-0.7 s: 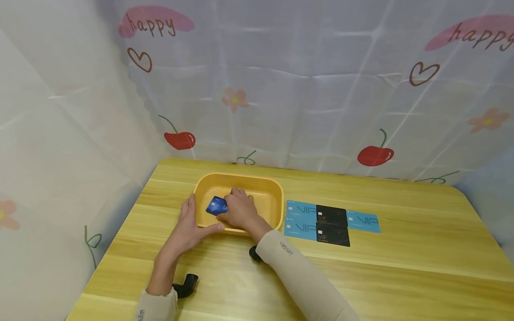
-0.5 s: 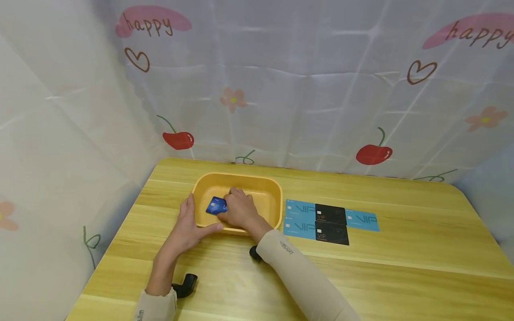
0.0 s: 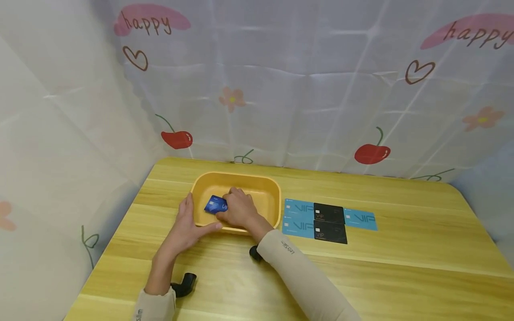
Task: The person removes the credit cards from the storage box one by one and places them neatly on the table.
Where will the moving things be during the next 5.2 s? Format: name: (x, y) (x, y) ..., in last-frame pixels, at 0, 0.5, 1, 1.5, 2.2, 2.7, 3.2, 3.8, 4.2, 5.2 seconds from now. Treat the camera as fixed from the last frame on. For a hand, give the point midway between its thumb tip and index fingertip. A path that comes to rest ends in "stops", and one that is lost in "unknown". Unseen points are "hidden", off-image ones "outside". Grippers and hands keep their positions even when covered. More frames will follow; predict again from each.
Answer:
dark blue VIP card: (218, 206) (218, 206) (219, 201) (224, 204) (235, 213) (251, 224) (264, 228) (291, 236) (310, 236) (355, 249)
right hand: (222, 207) (222, 206) (220, 203) (225, 204) (235, 214) (249, 225) (263, 228) (290, 237) (308, 237) (351, 249)

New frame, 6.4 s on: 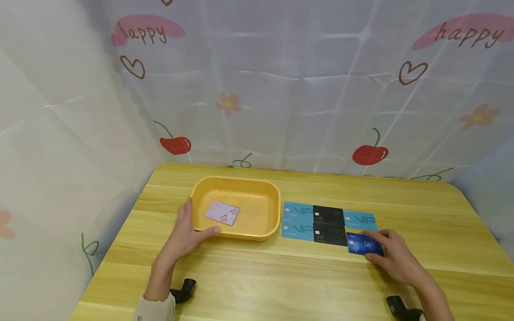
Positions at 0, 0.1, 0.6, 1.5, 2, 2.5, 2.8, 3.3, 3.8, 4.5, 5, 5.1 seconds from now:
right hand: (365, 244) (366, 242) (367, 238) (366, 237) (364, 236) (353, 228) (339, 225) (314, 226) (295, 229) (267, 229) (250, 223) (248, 222)

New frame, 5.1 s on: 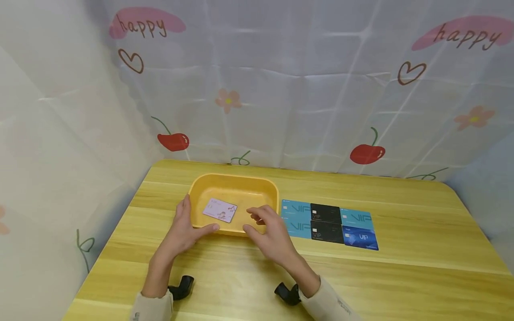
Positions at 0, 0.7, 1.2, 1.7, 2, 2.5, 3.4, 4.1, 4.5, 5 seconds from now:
pale pink floral card: (219, 210) (219, 210) (218, 209) (215, 207) (214, 207) (215, 208) (215, 207) (212, 201) (215, 201) (224, 209)
right hand: (246, 219) (225, 209) (217, 204) (212, 209) (214, 211) (219, 214) (220, 210) (216, 202) (219, 201) (227, 210)

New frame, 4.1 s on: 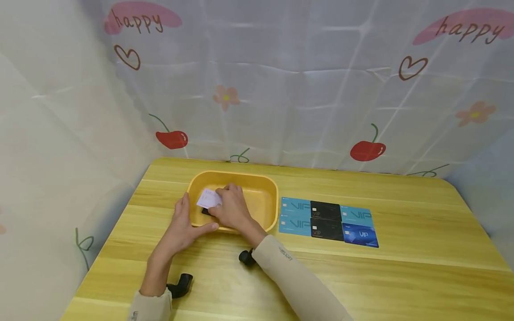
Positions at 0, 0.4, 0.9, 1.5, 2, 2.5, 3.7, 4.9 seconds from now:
pale pink floral card: (211, 199) (214, 199) (223, 207) (239, 218) (246, 228) (251, 236) (272, 256) (288, 252)
right hand: (215, 201) (218, 199) (226, 208) (240, 219) (248, 229) (251, 238) (270, 255) (288, 251)

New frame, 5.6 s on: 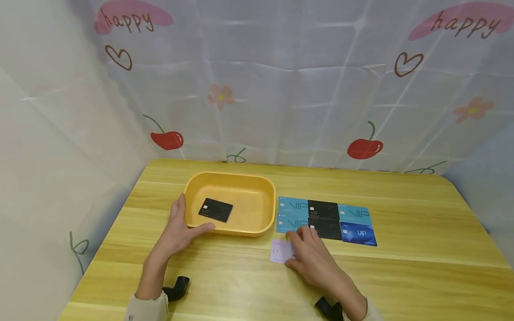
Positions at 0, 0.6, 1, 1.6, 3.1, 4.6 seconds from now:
pale pink floral card: (285, 251) (286, 248) (287, 246) (287, 244) (294, 245) (294, 245)
right hand: (287, 249) (289, 251) (292, 249) (289, 245) (276, 232) (223, 199)

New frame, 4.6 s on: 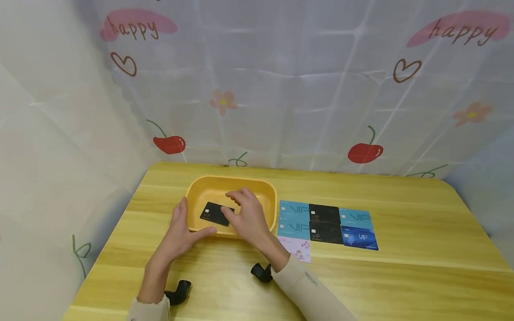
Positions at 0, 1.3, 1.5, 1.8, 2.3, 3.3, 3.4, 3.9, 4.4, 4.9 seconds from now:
black VIP card: (216, 214) (215, 212) (214, 212) (214, 213) (214, 209) (217, 209) (218, 209) (228, 214) (241, 217) (256, 225)
right hand: (225, 202) (220, 215) (220, 216) (221, 217) (220, 211) (221, 209) (222, 209) (231, 215) (243, 219) (258, 227)

